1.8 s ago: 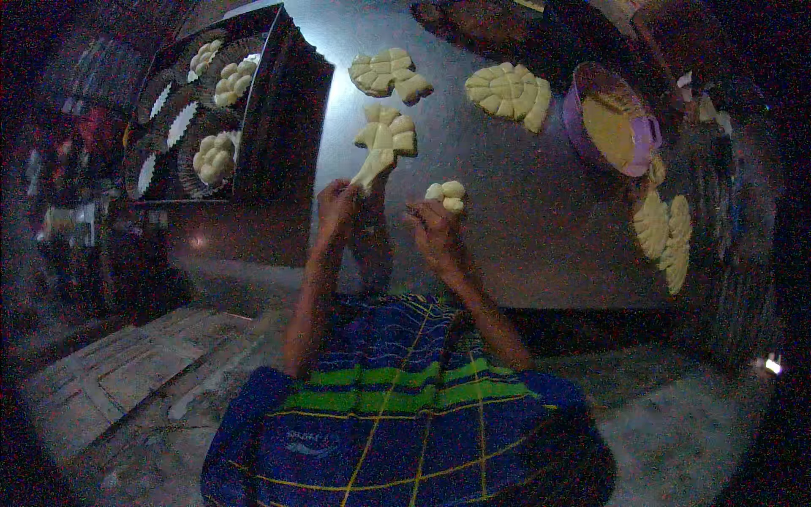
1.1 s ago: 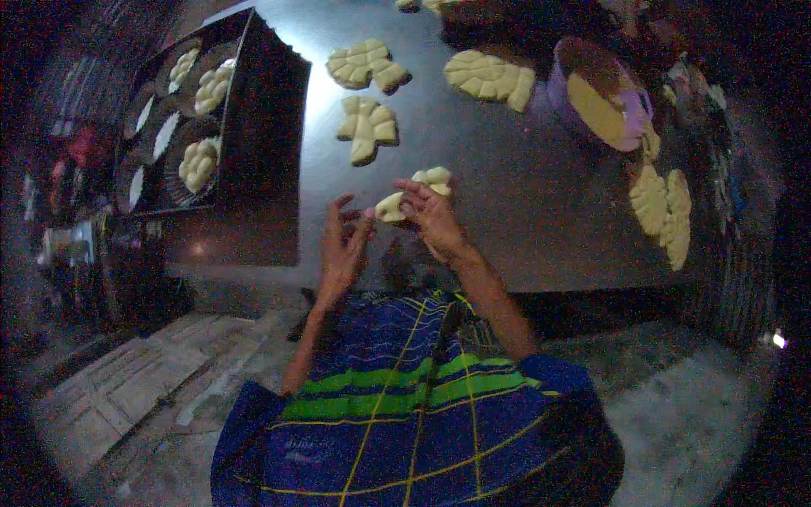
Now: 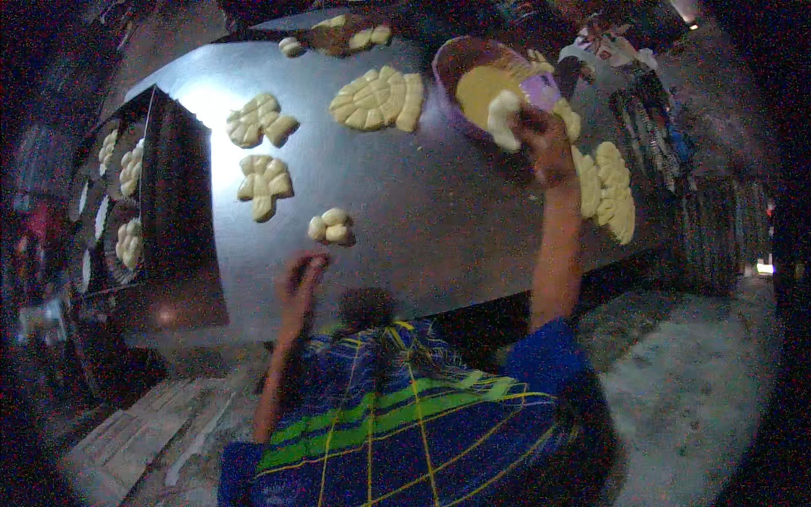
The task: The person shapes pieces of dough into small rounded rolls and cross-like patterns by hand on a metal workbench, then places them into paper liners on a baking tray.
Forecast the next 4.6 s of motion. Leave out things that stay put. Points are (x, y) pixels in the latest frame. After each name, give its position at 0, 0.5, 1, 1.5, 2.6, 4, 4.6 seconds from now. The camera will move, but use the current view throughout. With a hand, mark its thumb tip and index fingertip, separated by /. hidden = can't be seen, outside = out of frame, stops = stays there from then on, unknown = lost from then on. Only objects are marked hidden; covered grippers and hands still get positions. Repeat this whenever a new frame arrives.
small dough piece: (503, 119) (503, 128) (408, 168) (318, 239) (241, 269) (300, 263) (366, 214)
left hand: (319, 263)/(323, 259) (275, 275)/(278, 270) (344, 234)/(373, 224) (301, 237)/(320, 229) (272, 254)/(284, 244) (324, 266)/(321, 227) (338, 242)/(339, 229)
right hand: (501, 121)/(494, 106) (509, 129)/(497, 119) (427, 181)/(415, 147) (370, 231)/(372, 199) (286, 270)/(270, 248) (342, 256)/(342, 247) (389, 224)/(381, 213)

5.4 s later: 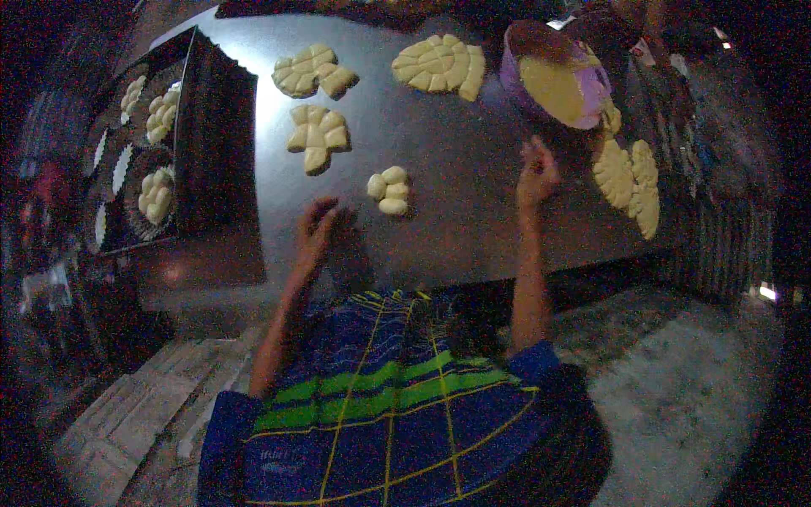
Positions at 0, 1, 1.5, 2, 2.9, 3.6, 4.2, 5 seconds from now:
small dough piece: hidden (313, 112) (459, 135) (405, 198) (540, 99) (533, 109) (529, 105) (388, 185)
left hand: (333, 211)/(336, 203) (317, 223)/(314, 215) (368, 204)/(362, 195) (370, 198)/(358, 178) (313, 215)/(328, 214) (312, 213)/(316, 209) (319, 216)/(324, 213) (362, 175)/(380, 175)
right hand: (532, 146)/(532, 139) (311, 111)/(313, 107) (469, 135)/(467, 129) (412, 198)/(407, 183) (529, 103)/(522, 91) (534, 110)/(526, 103) (534, 104)/(524, 95) (410, 201)/(405, 181)

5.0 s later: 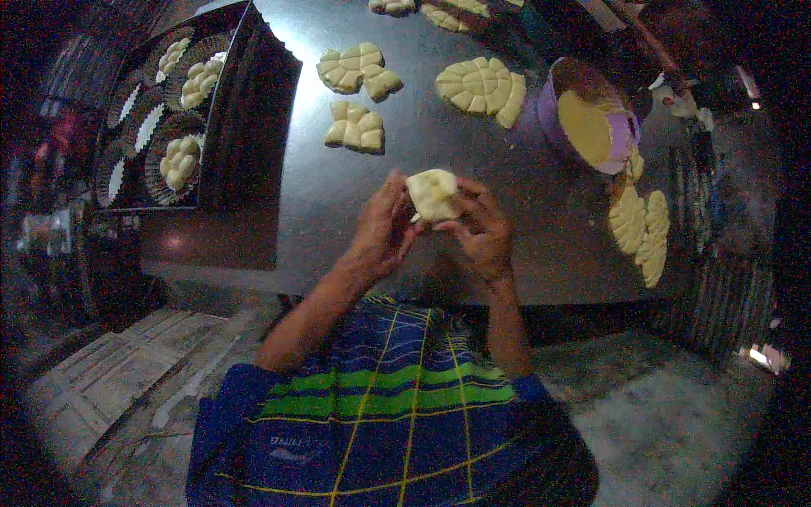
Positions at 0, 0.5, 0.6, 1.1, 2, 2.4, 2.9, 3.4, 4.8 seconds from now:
small dough piece: (432, 195) (420, 229) (403, 233) (399, 210) (408, 256) (420, 246) (440, 214) (456, 215) (456, 215)
small dough piece: hidden hidden hidden hidden hidden hidden hidden (339, 133) (415, 224)
left hand: (408, 179)/(425, 184) (412, 217)/(415, 212) (401, 202)/(408, 204) (395, 209)/(402, 197) (412, 259)/(412, 259) (416, 255)/(425, 219) (355, 194)/(353, 180) (351, 149)/(339, 138) (404, 230)/(416, 228)
right hand: (452, 215)/(449, 194) (438, 230)/(430, 213) (432, 224)/(420, 210) (412, 218)/(418, 199) (419, 256)/(421, 254) (429, 242)/(435, 225) (442, 208)/(449, 209) (452, 202)/(457, 200) (414, 228)/(418, 211)

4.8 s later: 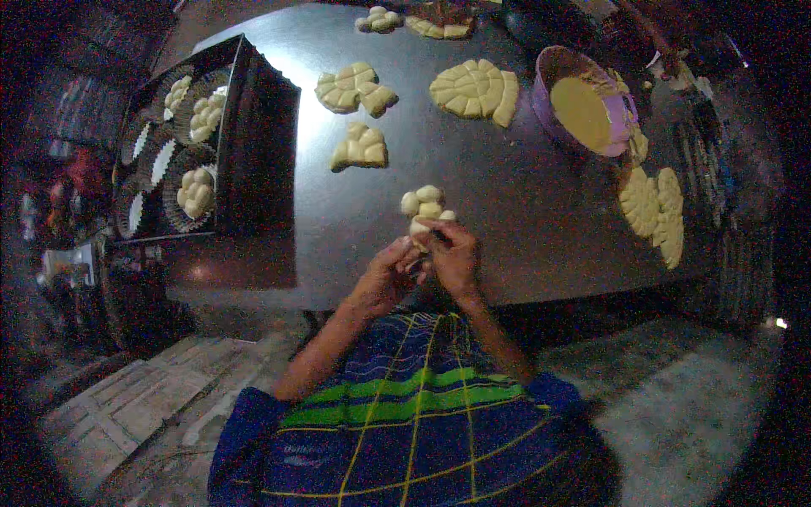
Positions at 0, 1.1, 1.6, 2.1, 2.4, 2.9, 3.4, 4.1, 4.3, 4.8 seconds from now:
small dough piece: (419, 232) hidden (581, 140) (487, 189) (451, 202) (429, 232) (405, 223) (414, 207) stops
left hand: (408, 239)/(421, 236) (404, 242)/(406, 238) (385, 243)/(387, 239) (453, 202)/(473, 202) (420, 201)/(442, 200) (417, 240)/(415, 227) (395, 216)/(408, 215) (409, 217)/(409, 205) stops
right hand: (419, 236)/(421, 220) (597, 133)/(591, 118) (581, 139)/(568, 130) (493, 199)/(494, 150) (473, 209)/(473, 184) (446, 244)/(438, 229) (418, 233)/(404, 206) (425, 227)/(422, 207) (431, 223)/(429, 202) (430, 214)/(430, 207)

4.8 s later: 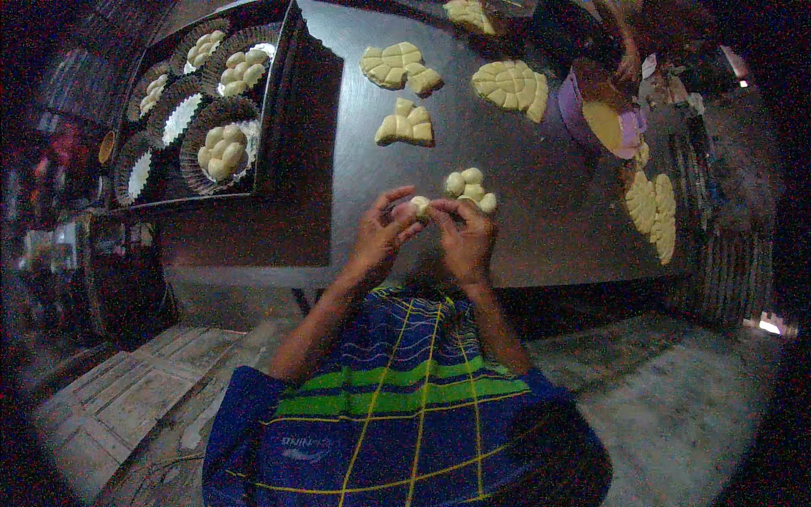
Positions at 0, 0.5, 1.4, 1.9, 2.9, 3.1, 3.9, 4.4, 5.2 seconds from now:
cluster of dough balls: (470, 190) (470, 190) (470, 190) (470, 190) (455, 185) (456, 187) (456, 188) (450, 182) (469, 169)
small dough piece: (419, 207) (421, 227) (445, 236) (449, 197) hidden hidden hidden hidden hidden
left hand: (410, 207)/(415, 197) (414, 222)/(420, 218) (454, 233)/(456, 214) (457, 223)/(471, 201) (425, 185)/(423, 176) (431, 188)/(431, 179) (399, 184)/(397, 175) (335, 220)/(333, 214) (313, 234)/(305, 231)
right hand: (433, 211)/(434, 205) (435, 236)/(427, 223) (454, 242)/(461, 225) (501, 195)/(507, 187) (461, 187)/(453, 168) (459, 184)/(452, 165) (471, 177)/(471, 157) (456, 213)/(439, 187) (465, 143)/(457, 153)

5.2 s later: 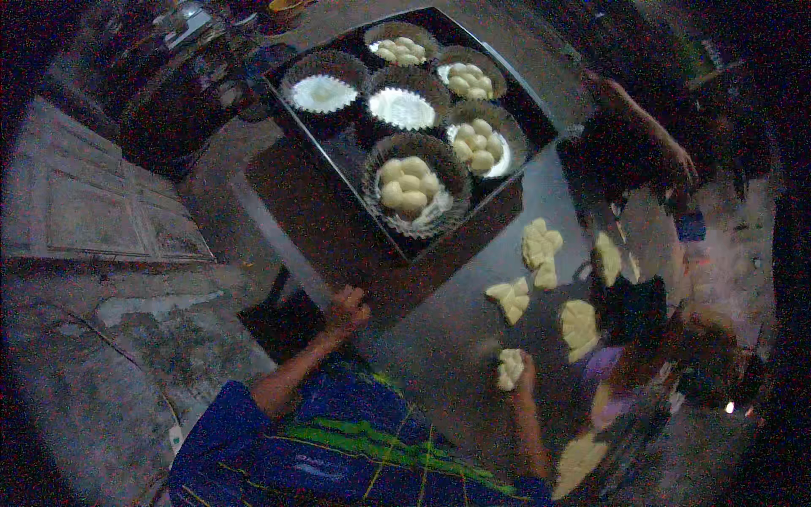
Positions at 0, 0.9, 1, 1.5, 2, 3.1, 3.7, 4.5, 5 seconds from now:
cluster of dough balls: (509, 369) (326, 68) (301, 68) stops
small scored dough slab: (509, 299) (509, 299) (509, 299) (509, 299) (498, 280) (512, 403) (545, 460) (495, 373) (500, 387)
small dough chunk: hidden hidden hidden hidden (488, 281) (487, 378) (523, 399) (537, 412) (537, 412)
left hand: (364, 304)/(361, 297) (343, 329)/(343, 314) (335, 325)/(334, 310) (428, 284)/(432, 272) (485, 283)/(482, 277) (483, 385)/(486, 371) (500, 398)/(516, 392) (498, 376)/(497, 369) (492, 387)/(491, 382)
right hand: (525, 353)/(512, 351) (324, 76)/(327, 50) (306, 78)/(310, 48) (524, 300)/(530, 291) (507, 278)/(514, 270) (512, 408)/(522, 405) (539, 462)/(548, 463) (553, 407)/(565, 403) (515, 396)/(520, 384)

